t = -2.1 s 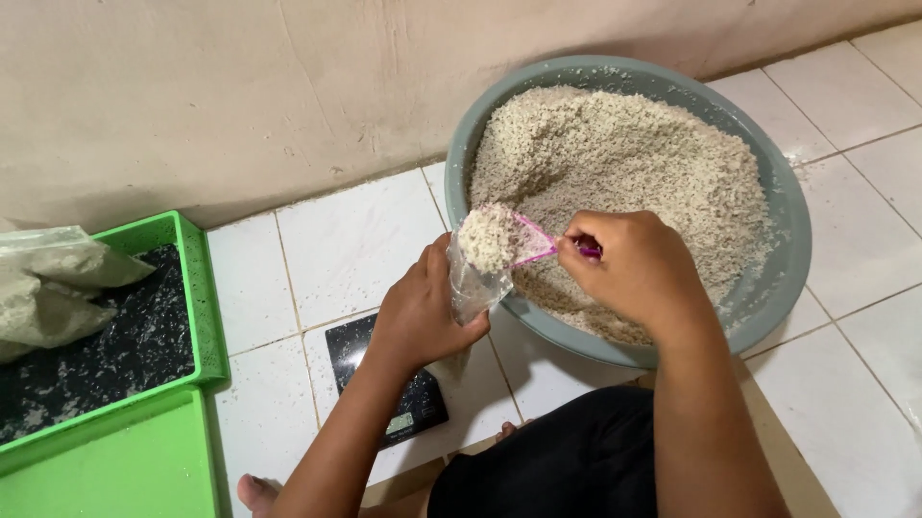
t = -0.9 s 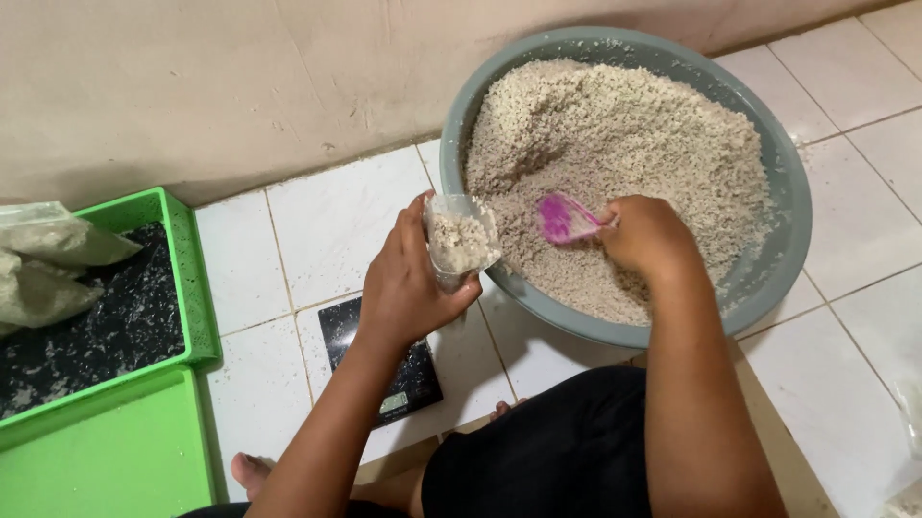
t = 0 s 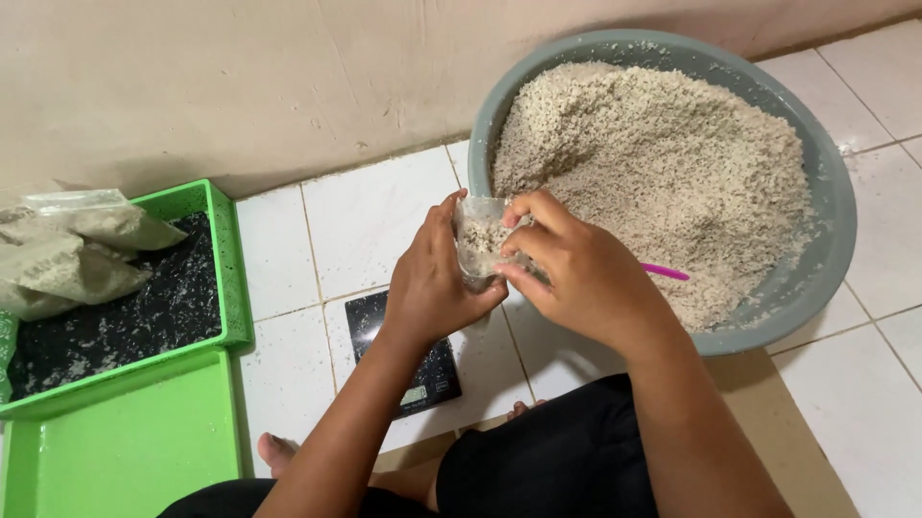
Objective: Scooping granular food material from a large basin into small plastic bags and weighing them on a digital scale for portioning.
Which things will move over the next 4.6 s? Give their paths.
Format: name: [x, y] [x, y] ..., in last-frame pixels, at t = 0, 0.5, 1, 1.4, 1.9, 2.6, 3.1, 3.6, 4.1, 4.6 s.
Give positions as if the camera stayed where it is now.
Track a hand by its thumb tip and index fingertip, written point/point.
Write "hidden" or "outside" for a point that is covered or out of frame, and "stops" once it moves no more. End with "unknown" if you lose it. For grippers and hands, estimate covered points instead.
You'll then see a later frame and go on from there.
pink plastic scoop: [651, 269] [651, 269] [651, 269] [596, 259] [580, 248] [614, 202] [561, 224] [532, 203] [603, 225] [597, 256]
small clear plastic bag of grains: [486, 245] [482, 235] [491, 248] [487, 252] [483, 257] [502, 265] [510, 258] [491, 253] [488, 243] [394, 272]
left hand: [499, 278]/[461, 198] [518, 276]/[440, 193] [501, 281]/[463, 217] [500, 289]/[468, 218] [496, 287]/[466, 218] [511, 303]/[484, 235] [514, 299]/[485, 229] [508, 287]/[467, 217] [496, 285]/[457, 213] [405, 316]/[365, 228]
right hand: [497, 271]/[511, 258] [503, 247]/[508, 255] [569, 217]/[556, 205] [620, 267]/[623, 271] [600, 257]/[595, 256] [653, 223]/[640, 225] [601, 221]/[605, 233] [602, 203]/[609, 224] [633, 253]/[629, 244] [484, 215]/[479, 210]

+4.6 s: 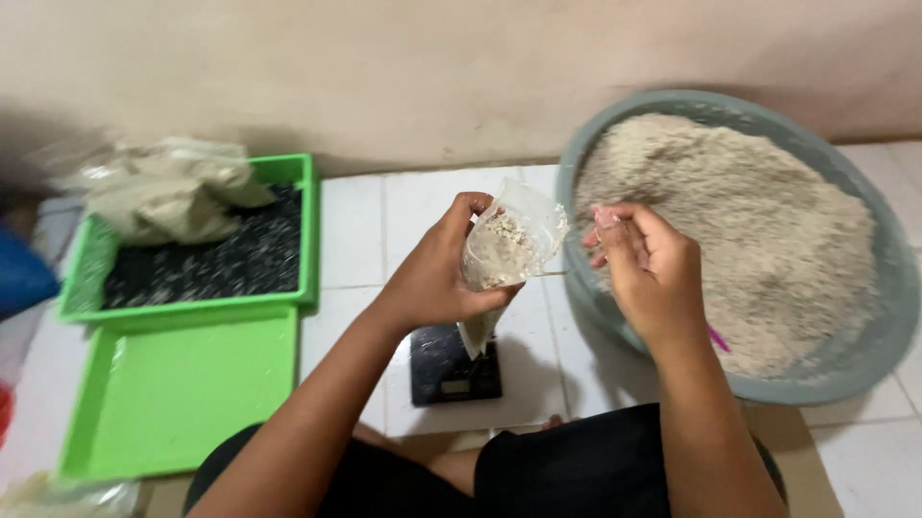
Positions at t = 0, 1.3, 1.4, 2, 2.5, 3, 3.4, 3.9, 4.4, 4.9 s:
pink plastic scoop: [715, 337] [715, 337] [715, 337] [715, 337] [715, 337] [715, 337] [715, 337] [715, 337] [638, 259] [659, 272]
small clear plastic bag of grains: [504, 256] [378, 301] [397, 300] [456, 325] stops
left hand: [513, 293]/[496, 211] [356, 287]/[355, 297] [382, 282]/[375, 292] [445, 310]/[420, 327] [434, 303]/[425, 320] [398, 286]/[378, 296] [399, 300]/[385, 299] [401, 299]/[387, 299] [403, 303]/[385, 308] [401, 307]/[387, 319]
right hand: [603, 220]/[595, 216] [394, 276]/[400, 280] [420, 280]/[424, 284] [478, 303]/[487, 307] [481, 297]/[482, 301] [507, 278]/[509, 301] [510, 286]/[513, 299] [506, 288]/[513, 291] [607, 262]/[611, 261] [709, 296]/[706, 301]

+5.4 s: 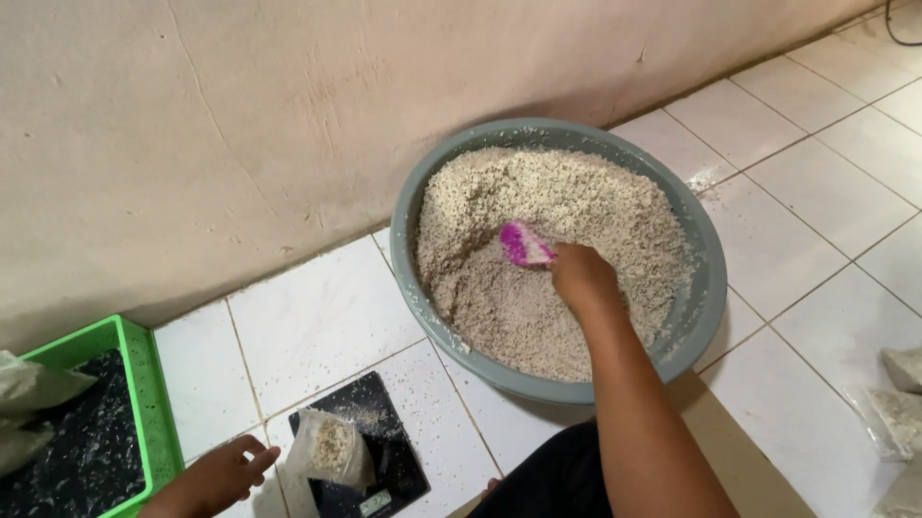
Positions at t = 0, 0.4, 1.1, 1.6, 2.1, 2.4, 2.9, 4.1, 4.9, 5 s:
pink plastic scoop: [532, 249] [519, 309] [521, 274] [482, 280] [396, 377] [386, 389] [350, 405] [416, 351] [441, 315] [496, 267]
small clear plastic bag of grains: [330, 450] [330, 450] [330, 450] [330, 450] [324, 462] [324, 466] [313, 477] [327, 447] [329, 441] [331, 440]
left hand: [277, 447]/[268, 463] [277, 451]/[269, 466] [275, 453]/[266, 472] [267, 434]/[248, 460] [287, 453]/[273, 466] [283, 454]/[283, 462] [279, 459]/[275, 470] outside/[277, 463] [329, 494]/[330, 412] [329, 502]/[325, 410]
right hand: [557, 264]/[548, 285] [536, 307]/[533, 319] [549, 281]/[552, 296] [508, 297]/[515, 319] [387, 404]/[393, 411] [362, 424]/[384, 429] [333, 436]/[344, 469] [417, 383]/[425, 396] [450, 346]/[444, 343] [499, 287]/[516, 304]

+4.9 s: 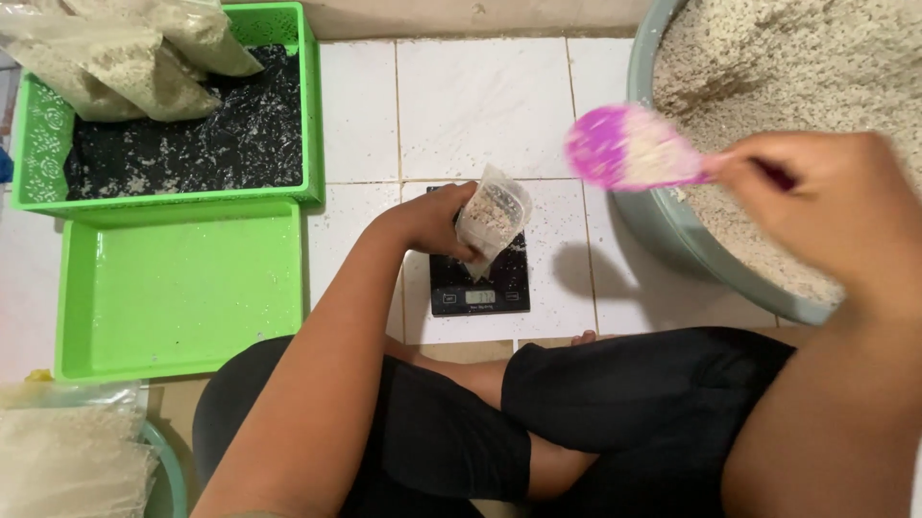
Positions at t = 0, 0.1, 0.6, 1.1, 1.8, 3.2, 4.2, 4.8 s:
pink plastic scoop: [648, 151] [735, 125] [768, 168] [758, 182] [795, 138] [529, 191] [585, 188] [554, 180]
small clear plastic bag of grains: [491, 220] [492, 220] [487, 226] [487, 226] [487, 226] [473, 226] [484, 221] [484, 221]
left hand: [474, 265]/[491, 196] [472, 272]/[485, 192] [421, 203]/[402, 185] [420, 210]/[401, 201] [419, 181]/[407, 194] [464, 177]/[444, 193] [416, 163]/[409, 179] [471, 180]/[453, 196]
right hand: [720, 170]/[702, 167] [796, 133]/[799, 163] [800, 186]/[809, 187] [799, 201]/[778, 206] [837, 167]/[814, 181] [587, 184]/[602, 248] [643, 205]/[647, 224] [607, 189]/[616, 232]

